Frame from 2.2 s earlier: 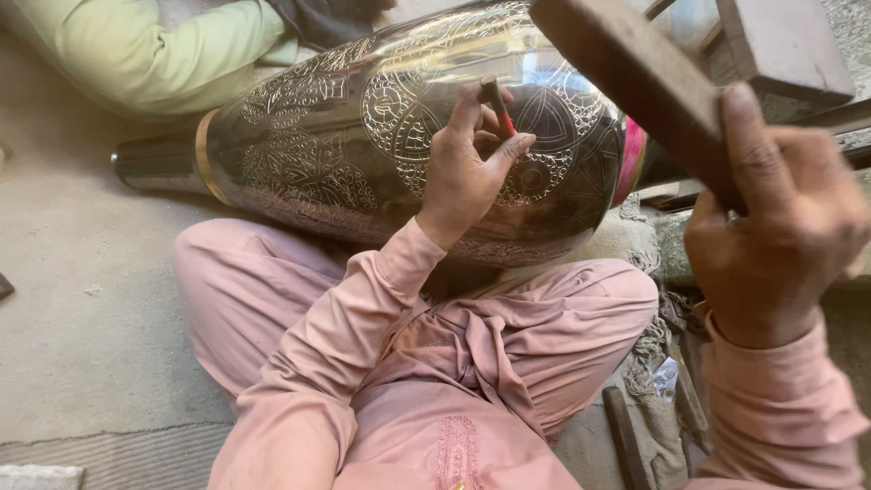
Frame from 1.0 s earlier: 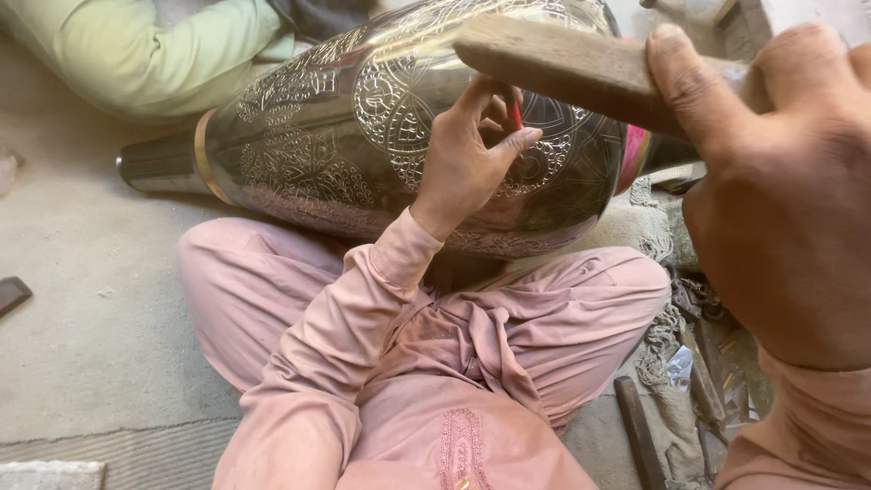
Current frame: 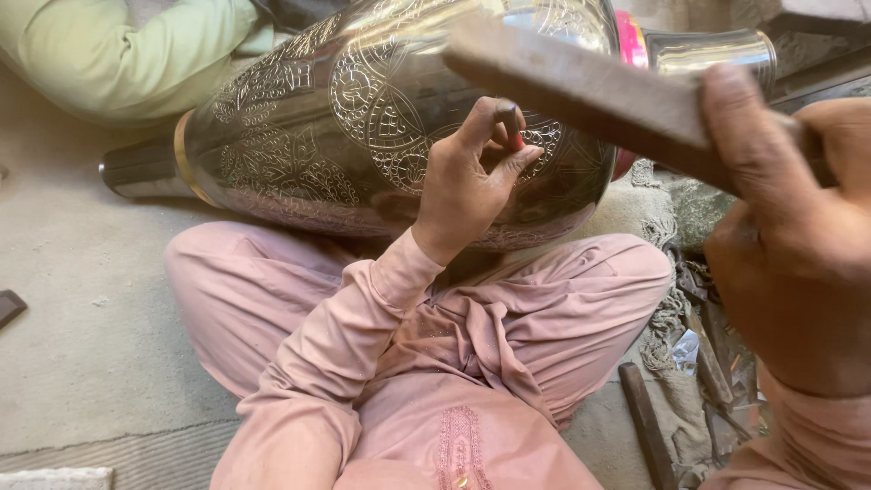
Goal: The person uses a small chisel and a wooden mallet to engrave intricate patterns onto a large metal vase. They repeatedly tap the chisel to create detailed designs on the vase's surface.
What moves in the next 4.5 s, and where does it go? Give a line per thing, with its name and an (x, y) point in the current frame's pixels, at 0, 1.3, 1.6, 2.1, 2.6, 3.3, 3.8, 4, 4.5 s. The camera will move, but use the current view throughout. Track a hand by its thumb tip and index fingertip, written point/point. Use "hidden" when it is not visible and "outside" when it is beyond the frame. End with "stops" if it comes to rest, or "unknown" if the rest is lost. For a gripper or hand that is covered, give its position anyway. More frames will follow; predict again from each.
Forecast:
small red chisel: (513, 131) (590, 122) (613, 129) (588, 125) (583, 155) (568, 105) (566, 69) (569, 67) (567, 76)
wooden mallet stick: (626, 109) (730, 151) (707, 176) (670, 187) (670, 202) (702, 206) (788, 84) (768, 75) (704, 93)
left hand: (540, 148)/(520, 118) (557, 151)/(610, 112) (567, 152)/(622, 120) (556, 152)/(611, 117) (549, 173)/(596, 151) (557, 133)/(598, 82) (558, 113)/(578, 35) (558, 117)/(575, 54) (556, 120)/(575, 49)
right hand: (766, 172)/(722, 111) (686, 242)/(727, 195) (695, 244)/(754, 195) (652, 257)/(690, 208) (676, 262)/(722, 231) (664, 255)/(714, 221) (772, 162)/(815, 98) (791, 146)/(817, 80) (783, 170)/(792, 98)

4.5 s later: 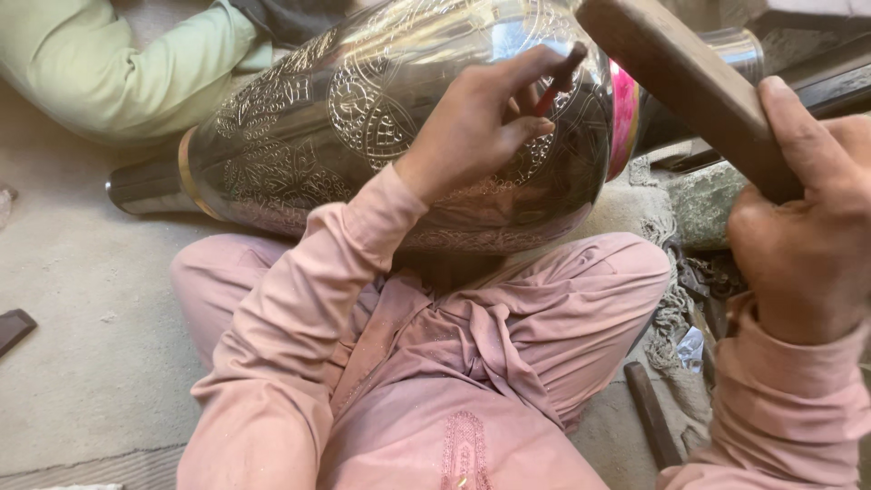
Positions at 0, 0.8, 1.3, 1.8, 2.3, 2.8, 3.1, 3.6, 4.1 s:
small red chisel: (559, 80) (543, 134) (538, 134) (571, 136) (594, 189) (594, 204) (591, 205) (569, 184) (581, 203)
wooden mallet stick: (694, 93) (662, 142) (705, 140) (688, 286) (652, 228) (687, 263) (649, 228) (637, 246) (657, 258)
left hand: (550, 124)/(566, 55) (538, 161)/(549, 103) (535, 164)/(549, 117) (551, 170)/(591, 115) (547, 198)/(605, 189) (551, 197)/(585, 197) (552, 192)/(583, 201) (528, 186)/(573, 183) (539, 202)/(588, 199)
right hand: (777, 164)/(781, 93) (751, 203)/(756, 141) (779, 233)/(788, 160) (629, 281)/(673, 255) (554, 289)/(586, 277) (563, 291)/(592, 283) (553, 288)/(582, 274) (549, 289)/(579, 276) (571, 282)/(606, 279)

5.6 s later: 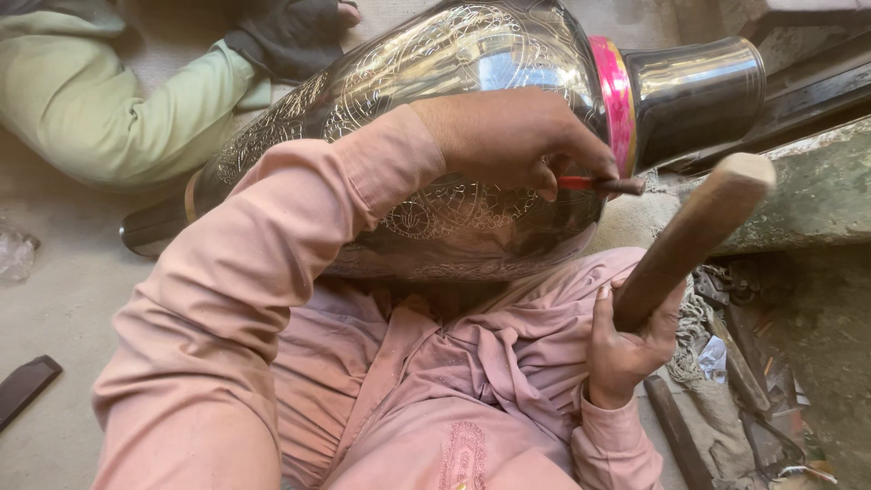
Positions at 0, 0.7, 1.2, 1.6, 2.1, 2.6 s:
small red chisel: (599, 184) (595, 171) (591, 187) (588, 158) (591, 160) (577, 131)
wooden mallet stick: (690, 242) (685, 217) (681, 218) (671, 180) (689, 150) (686, 129)
left hand: (552, 199)/(618, 180) (553, 190)/(615, 160) (553, 201)/(579, 190) (555, 181)/(595, 157) (548, 178)/(609, 157) (557, 158)/(587, 119)
right hand: (608, 292)/(684, 268) (639, 283)/(706, 245) (635, 286)/(693, 241) (666, 264)/(702, 208) (696, 228)/(747, 174) (754, 217)/(763, 141)

